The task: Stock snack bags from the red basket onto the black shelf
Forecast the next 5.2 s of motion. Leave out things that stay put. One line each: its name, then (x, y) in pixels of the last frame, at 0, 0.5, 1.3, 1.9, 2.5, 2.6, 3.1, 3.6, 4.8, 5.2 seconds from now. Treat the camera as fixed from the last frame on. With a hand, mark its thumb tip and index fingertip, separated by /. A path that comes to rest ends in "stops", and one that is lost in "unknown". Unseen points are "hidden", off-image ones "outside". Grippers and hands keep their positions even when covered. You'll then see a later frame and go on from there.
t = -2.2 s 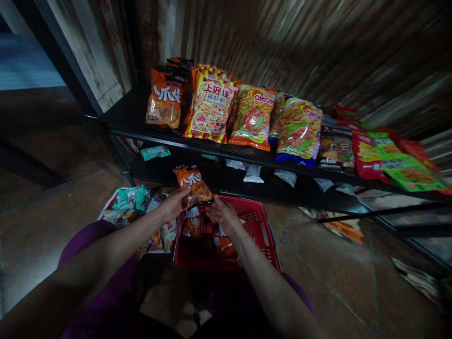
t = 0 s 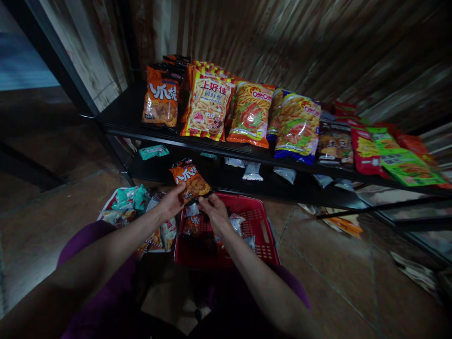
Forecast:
orange and black snack bag: (190, 181) (191, 181) (187, 189) (188, 190) (189, 190) (188, 191) (187, 197) (194, 212) (195, 206) (189, 193)
left hand: (187, 184)/(194, 183) (190, 186)/(193, 185) (173, 169)/(171, 167) (174, 169)/(172, 172) (178, 171)/(183, 176) (177, 171)/(182, 175) (183, 178)/(179, 177) (198, 198)/(200, 191) (183, 180)/(180, 182) (171, 174)/(172, 176)
right hand: (200, 198)/(202, 198) (207, 194)/(211, 198) (202, 201)/(210, 204) (207, 202)/(213, 207) (195, 215)/(191, 217) (192, 217)/(188, 217) (205, 197)/(206, 191) (209, 192)/(210, 194) (208, 192)/(205, 192) (197, 206)/(197, 198)

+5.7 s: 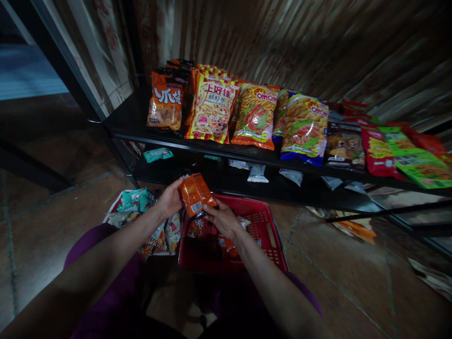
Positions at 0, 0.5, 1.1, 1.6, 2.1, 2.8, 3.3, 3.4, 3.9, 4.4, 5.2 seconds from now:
orange and black snack bag: (196, 193) (196, 194) (195, 189) (194, 187) (190, 187) (201, 206) (201, 206) (201, 206) (197, 200) (196, 195) (197, 202)
left hand: (184, 179)/(193, 182) (194, 188)/(196, 185) (191, 189)/(192, 182) (187, 184)/(192, 180) (184, 180)/(191, 180) (199, 196)/(204, 194) (197, 195)/(203, 193) (196, 194)/(202, 193) (192, 188)/(198, 188) (189, 186)/(196, 185) (198, 192)/(195, 188)
right hand: (203, 205)/(205, 198) (204, 204)/(208, 197) (211, 200)/(214, 199) (210, 201)/(215, 201) (206, 204)/(211, 206) (212, 197)/(210, 196) (214, 196)/(211, 196) (213, 196)/(211, 194) (209, 202)/(211, 189) (205, 204)/(208, 191) (205, 209)/(202, 189)

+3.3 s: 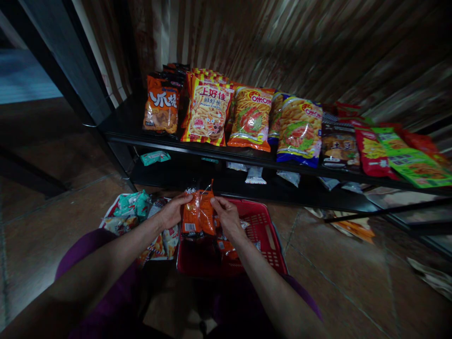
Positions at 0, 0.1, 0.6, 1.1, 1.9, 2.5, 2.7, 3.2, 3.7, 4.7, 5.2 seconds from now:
orange and black snack bag: (198, 209) (198, 209) (194, 203) (193, 198) (194, 205) (195, 207) (196, 210) (199, 207) (208, 203) (200, 203) (201, 201)
left hand: (194, 198)/(200, 196) (193, 197)/(199, 196) (189, 191)/(195, 191) (186, 188)/(194, 188) (194, 195)/(192, 191) (192, 194)/(191, 184) (192, 195)/(193, 186) (193, 195)/(189, 187) (198, 206)/(200, 194) (196, 207)/(200, 204) (193, 206)/(199, 199)
right hand: (211, 199)/(208, 199) (209, 199)/(208, 197) (206, 205)/(208, 192) (202, 207)/(205, 193) (202, 212)/(199, 192) (189, 221)/(198, 193) (188, 226)/(199, 195) (196, 222)/(203, 192) (210, 209)/(210, 190) (210, 208)/(204, 200) (207, 208)/(206, 200)

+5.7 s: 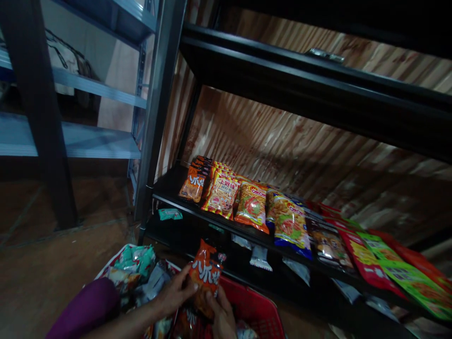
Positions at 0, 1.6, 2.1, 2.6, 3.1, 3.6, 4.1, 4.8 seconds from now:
orange and black snack bag: (206, 275) (183, 152) (185, 158) (187, 162) stops
left hand: (196, 285)/(199, 266) (180, 158)/(177, 148) (183, 161)/(180, 153) (183, 165)/(182, 157) stops
right hand: (210, 292)/(208, 281) (184, 159)/(186, 149) (187, 159)/(185, 157) (193, 160)/(187, 158) (195, 158)/(191, 157) (195, 157)/(192, 156) (195, 156)/(192, 156) (190, 158)/(187, 158)

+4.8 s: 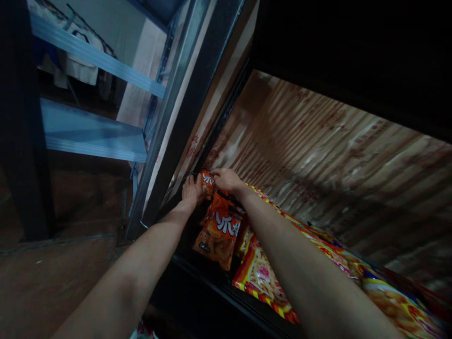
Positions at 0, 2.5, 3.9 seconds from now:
right hand: (215, 177)/(208, 176) (238, 233)/(252, 213) (248, 239)/(252, 216)

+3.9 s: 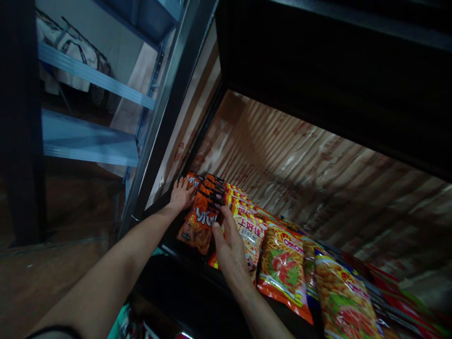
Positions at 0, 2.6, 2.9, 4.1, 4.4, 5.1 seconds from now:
left hand: (195, 196)/(195, 188) outside outside (176, 338)/(182, 295) outside outside

